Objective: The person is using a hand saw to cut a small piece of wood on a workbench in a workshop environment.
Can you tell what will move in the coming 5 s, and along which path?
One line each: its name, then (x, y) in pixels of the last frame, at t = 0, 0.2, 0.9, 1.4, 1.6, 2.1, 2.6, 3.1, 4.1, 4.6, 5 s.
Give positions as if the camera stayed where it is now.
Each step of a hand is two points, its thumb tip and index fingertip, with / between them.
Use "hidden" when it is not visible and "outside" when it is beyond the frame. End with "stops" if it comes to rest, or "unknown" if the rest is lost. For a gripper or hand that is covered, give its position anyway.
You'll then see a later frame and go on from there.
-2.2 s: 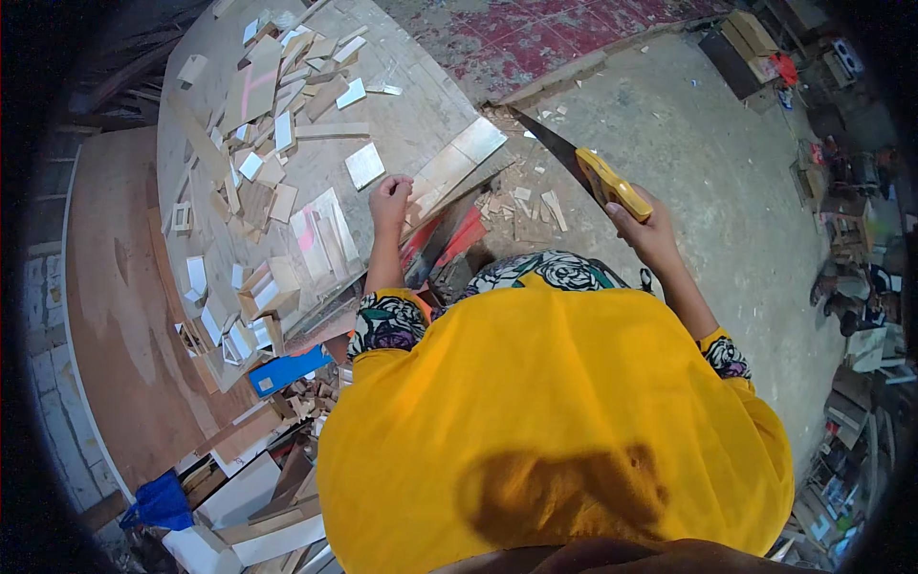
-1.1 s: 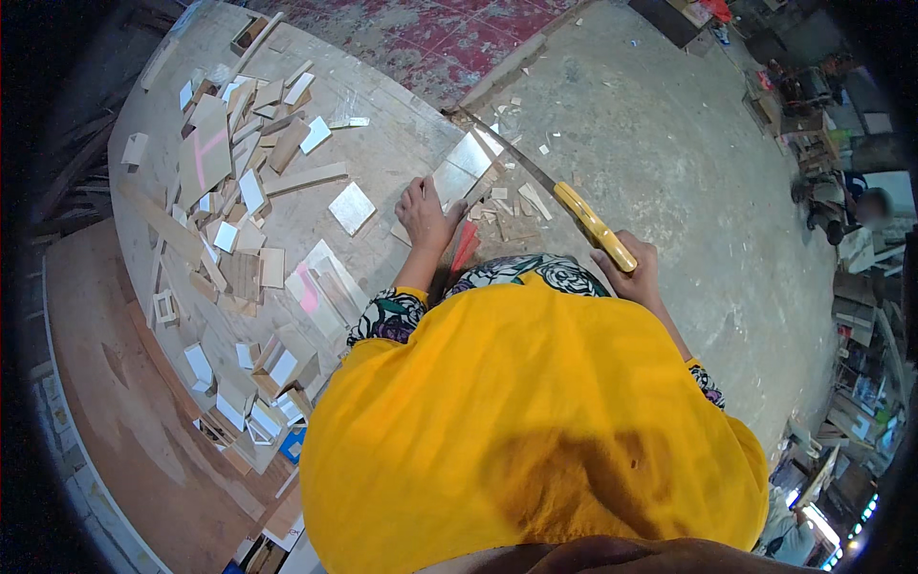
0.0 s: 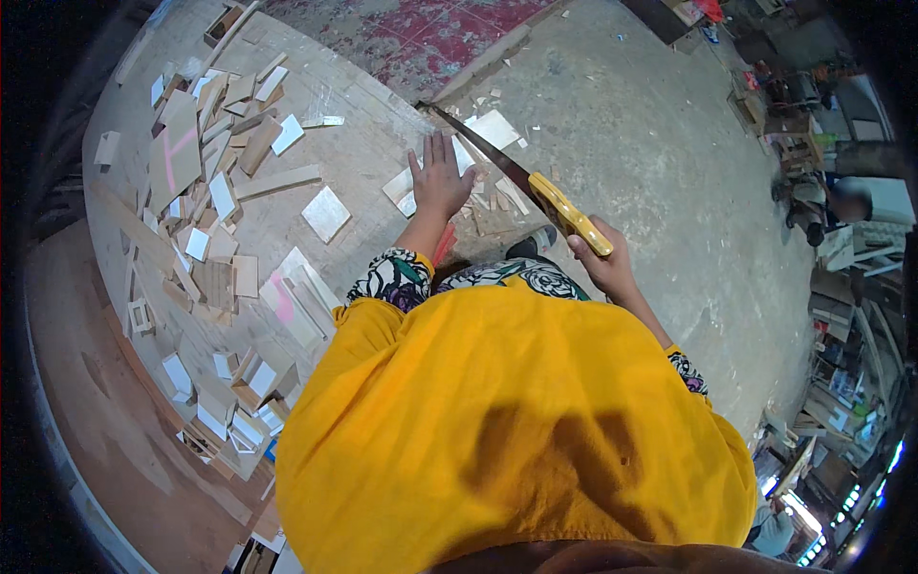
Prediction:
left hand: (472, 168)/(443, 135) (471, 168)/(443, 136) (482, 176)/(443, 127) (469, 186)/(432, 138) (464, 183)/(438, 140) (472, 169)/(431, 139) (470, 161)/(441, 137) (465, 162)/(440, 141) (460, 175)/(443, 157) (459, 171)/(442, 150) (461, 169)/(442, 146)
right hand: (567, 239)/(574, 238) (572, 236)/(579, 235) (564, 239)/(568, 239) (573, 215)/(582, 190) (576, 218)/(583, 187) (579, 212)/(583, 209) (579, 208)/(586, 207) (571, 220)/(576, 212) (560, 257)/(567, 244) (561, 245)/(566, 238) (557, 232)/(562, 228)

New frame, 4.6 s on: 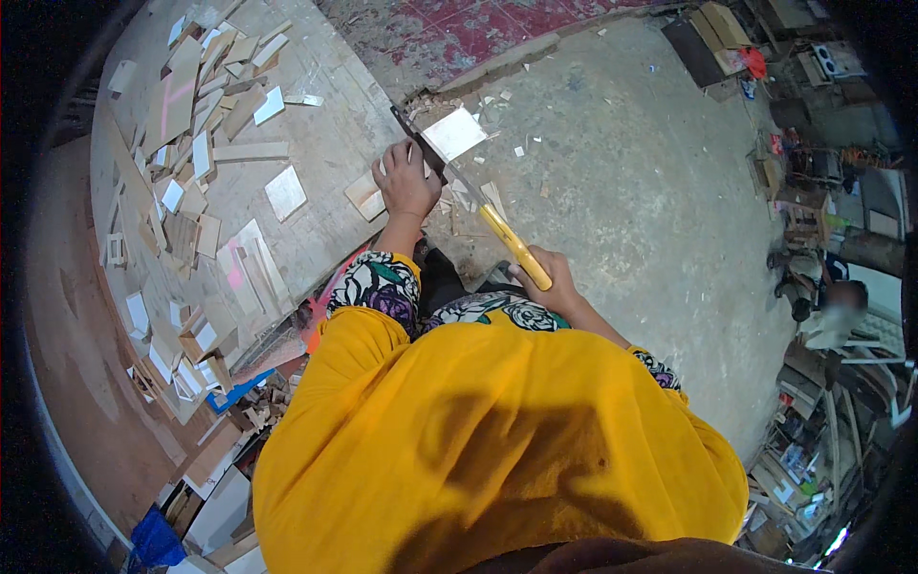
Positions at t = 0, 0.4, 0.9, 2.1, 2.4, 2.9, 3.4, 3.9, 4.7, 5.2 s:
hand saw with yellow handle: (478, 202) (473, 196) (474, 183) (468, 177) (461, 170) (467, 196) (473, 187) (467, 204) (460, 209) (463, 215)
left hand: (430, 171)/(417, 147) (432, 169)/(418, 143) (437, 168)/(419, 142) (438, 168)/(421, 141) (437, 168)/(423, 142) (426, 176)/(421, 158) (435, 169)/(420, 143) (438, 198)/(409, 147) (418, 171)/(408, 149) (417, 170)/(411, 149)
right hand: (508, 272)/(517, 265) (504, 258)/(512, 254) (506, 243)/(511, 236) (506, 237)/(506, 214) (501, 231)/(502, 210) (502, 270)/(496, 252) (505, 253)/(508, 221) (492, 276)/(502, 264) (487, 280)/(495, 273) (489, 282)/(494, 274)

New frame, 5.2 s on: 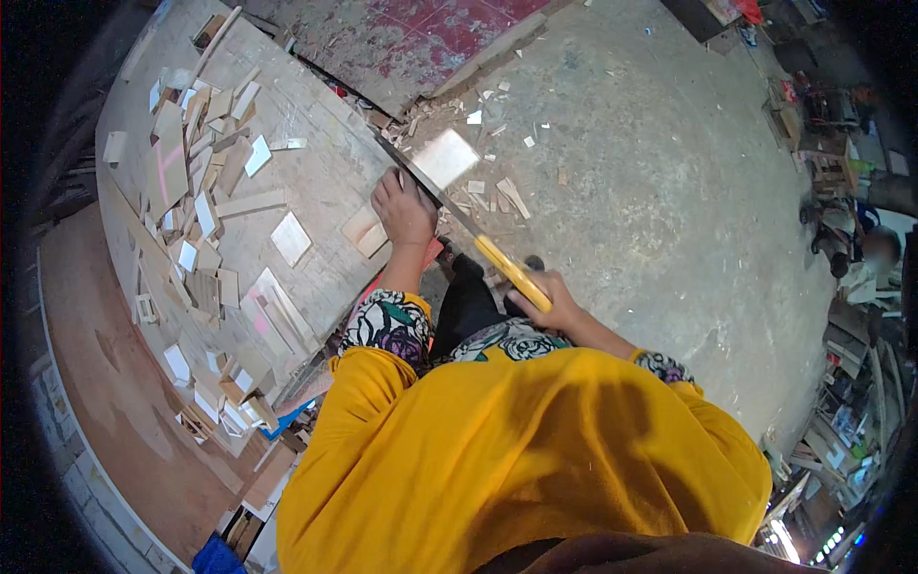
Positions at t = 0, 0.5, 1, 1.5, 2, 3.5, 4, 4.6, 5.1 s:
hand saw with yellow handle: (472, 231) (451, 211) (472, 227) (462, 212) (470, 222) (472, 200) (466, 205) (457, 182) (483, 202)
left hand: (419, 190)/(408, 170) (429, 198)/(414, 169) (429, 197)/(409, 170) (426, 194)/(405, 167) (429, 197)/(410, 167) (442, 192)/(421, 166) (438, 197)/(421, 179) (450, 190)/(423, 162) (448, 185)/(423, 158)
right hand: (508, 296)/(512, 287) (487, 278)/(491, 264) (514, 295)/(515, 281) (506, 278)/(512, 276) (510, 284)/(512, 280) (516, 267)/(529, 263) (510, 274)/(519, 268) (501, 243)/(507, 238) (534, 270)/(542, 267)

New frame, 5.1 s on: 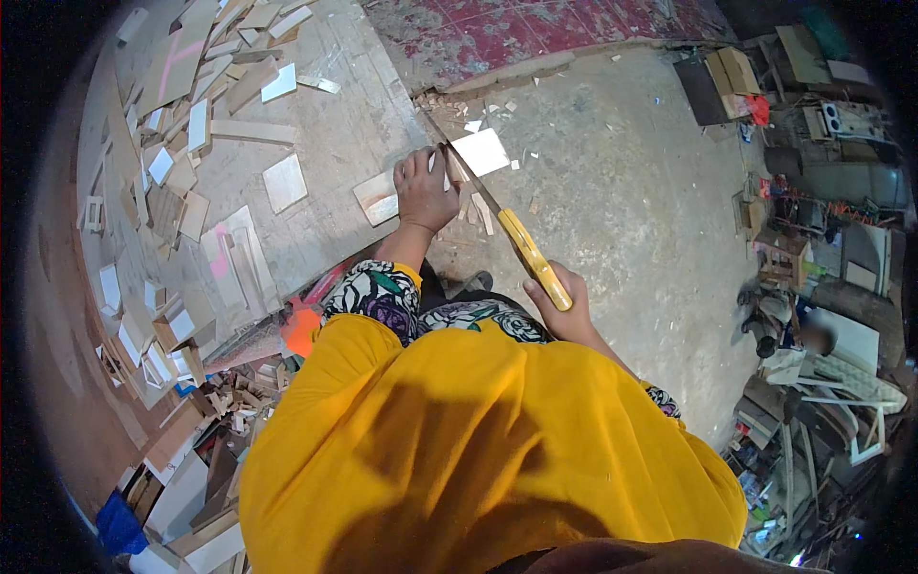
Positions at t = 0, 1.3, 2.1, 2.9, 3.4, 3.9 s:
right hand: (526, 283)/(533, 283) (532, 298)/(546, 300) (534, 293)/(548, 297) (521, 295)/(535, 297) (530, 277)/(536, 275) (532, 269)/(542, 268)

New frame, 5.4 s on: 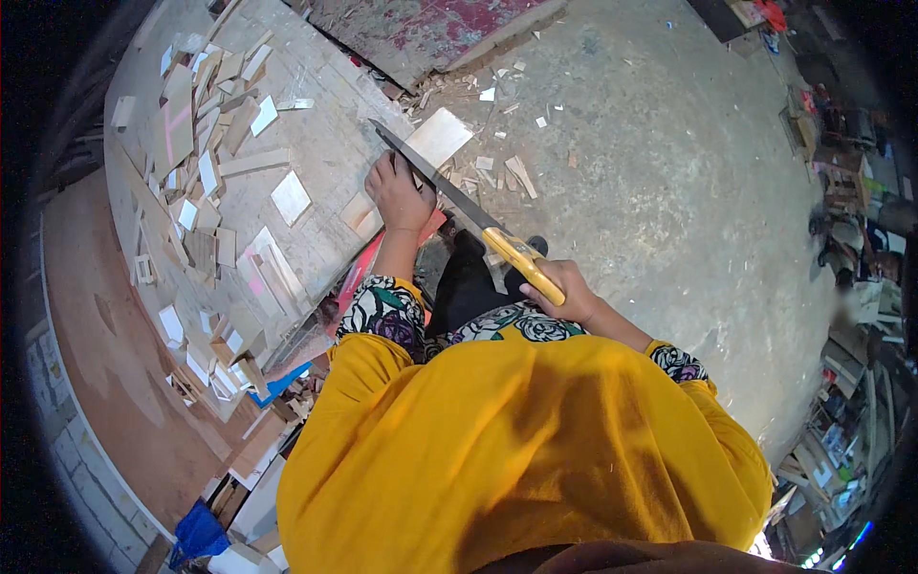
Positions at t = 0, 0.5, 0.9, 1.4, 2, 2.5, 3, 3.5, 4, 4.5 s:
hand saw with yellow handle: (479, 222) (442, 185) (456, 204) (438, 183) (427, 169) (432, 171) (415, 194) (413, 188) stops
left hand: (424, 180)/(402, 152) (419, 179)/(402, 154) (416, 182)/(402, 158) (419, 179)/(402, 155) (413, 177)/(397, 150) (418, 177)/(400, 150) (419, 201)/(383, 172) (411, 189)/(380, 161) (412, 180)/(377, 149) (416, 181)/(378, 152)
right hand: (523, 292)/(535, 284) (486, 253)/(495, 246) (496, 267)/(501, 258) (484, 250)/(486, 239) (479, 236)/(485, 227) (481, 237)/(487, 230) (464, 255)/(469, 242) (459, 248)/(467, 237) (446, 248)/(449, 231) (455, 248)/(460, 237)

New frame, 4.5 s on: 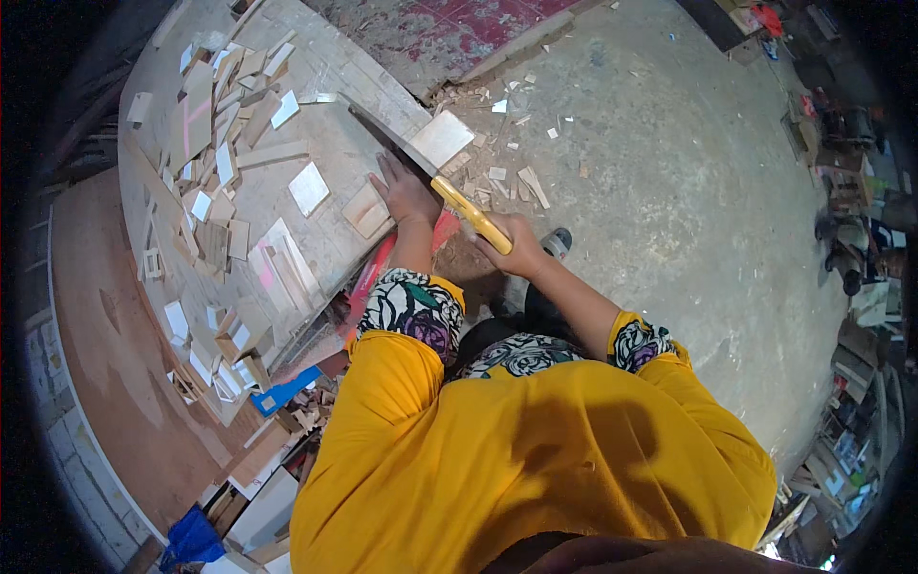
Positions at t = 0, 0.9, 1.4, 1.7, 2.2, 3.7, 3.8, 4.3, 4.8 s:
hand saw with yellow handle: (433, 178) (459, 205) (457, 201) (456, 201) (452, 196) (456, 195) (462, 192) (488, 218) (455, 186)
right hand: (475, 241)/(479, 232) (494, 275)/(494, 260) (497, 268)/(497, 254) (499, 271)/(503, 260) (498, 265)/(501, 256) (499, 260)/(504, 251) (503, 260)/(506, 251) (534, 286)/(537, 277) (502, 255)/(506, 246)

